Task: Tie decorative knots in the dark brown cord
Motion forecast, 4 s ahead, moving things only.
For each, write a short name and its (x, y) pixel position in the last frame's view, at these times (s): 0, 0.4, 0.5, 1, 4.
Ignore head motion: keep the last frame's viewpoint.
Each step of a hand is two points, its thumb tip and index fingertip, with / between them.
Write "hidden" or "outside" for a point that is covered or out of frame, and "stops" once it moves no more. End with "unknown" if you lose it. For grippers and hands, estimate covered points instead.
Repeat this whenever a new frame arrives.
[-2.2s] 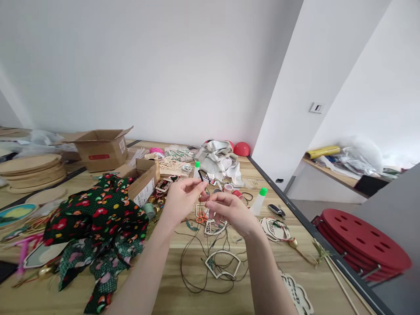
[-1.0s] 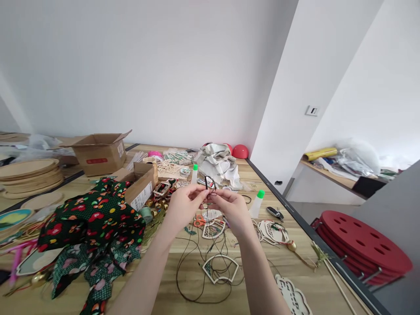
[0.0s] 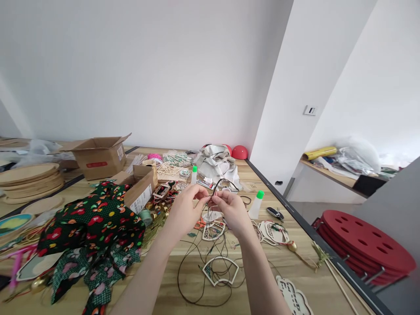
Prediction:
dark brown knotted cord: (211, 197) (210, 197) (210, 199) (208, 202) (229, 190)
left hand: (207, 198)/(208, 199) (206, 199)/(209, 201) (206, 200)/(208, 203) (205, 206)/(205, 211) unknown
right hand: (211, 196)/(211, 200) (210, 196)/(212, 199) (209, 197)/(211, 199) (209, 201)/(208, 205) (229, 188)/(231, 192)

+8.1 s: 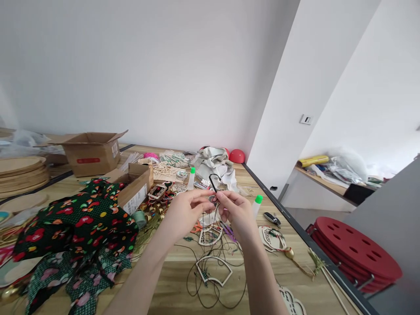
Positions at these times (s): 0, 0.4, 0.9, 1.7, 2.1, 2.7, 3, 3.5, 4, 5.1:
dark brown knotted cord: (216, 194) (219, 196) (220, 197) (209, 196) (204, 193) (203, 193) (206, 193) (206, 194) (204, 198) (207, 199)
left hand: (214, 204)/(216, 194) (213, 196)/(216, 194) (214, 197)/(211, 199) (211, 190)/(215, 193) (206, 186)/(209, 194) (205, 187)/(207, 195) (208, 188)/(210, 195) (207, 190)/(208, 194) (206, 192)/(205, 197) (210, 189)/(214, 193)
right hand: (219, 192)/(216, 197) (222, 194)/(218, 198) (223, 194)/(217, 201) (210, 206)/(210, 197) (208, 210)/(210, 195) (206, 212)/(212, 188) (201, 211)/(215, 183) (205, 212)/(218, 185) (213, 210)/(214, 182) (210, 206)/(206, 201)

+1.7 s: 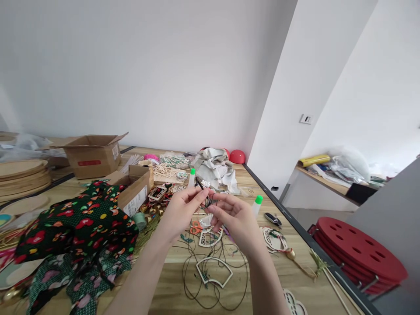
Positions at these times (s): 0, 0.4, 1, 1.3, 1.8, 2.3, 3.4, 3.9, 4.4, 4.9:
dark brown knotted cord: (207, 197) (203, 194) (202, 194) (205, 194) (205, 195) (203, 199) (206, 200) (206, 201) (206, 204) (211, 213)
left hand: (209, 191)/(214, 194) (205, 188)/(208, 195) (204, 189)/(206, 196) (207, 189)/(209, 196) (206, 191)/(207, 195) (205, 193)/(205, 198) (209, 190)/(213, 194) (208, 190)/(213, 195) (213, 201)/(204, 219) (187, 183)/(185, 213)
right hand: (209, 207)/(209, 198) (207, 211)/(209, 196) (205, 213)/(211, 189) (200, 212)/(215, 184) (204, 213)/(217, 186) (212, 211)/(213, 183) (209, 207)/(205, 202) (210, 207)/(209, 212) (219, 197)/(224, 215) (244, 188)/(248, 202)

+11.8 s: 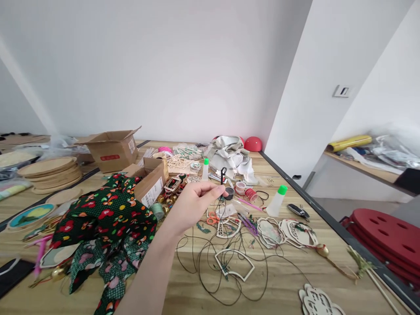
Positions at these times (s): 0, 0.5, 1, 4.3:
dark brown knotted cord: (222, 187) (226, 188) (226, 190) (235, 189)

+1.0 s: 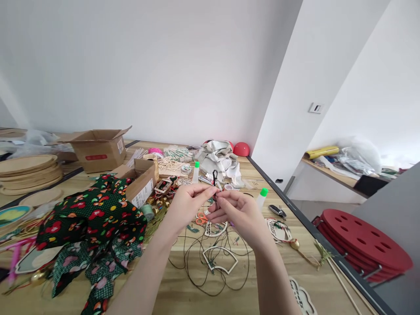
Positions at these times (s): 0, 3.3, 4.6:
dark brown knotted cord: (215, 191) (222, 190) (225, 190)
right hand: (216, 196)/(213, 200) (223, 191)/(220, 197) (224, 188)/(225, 194)

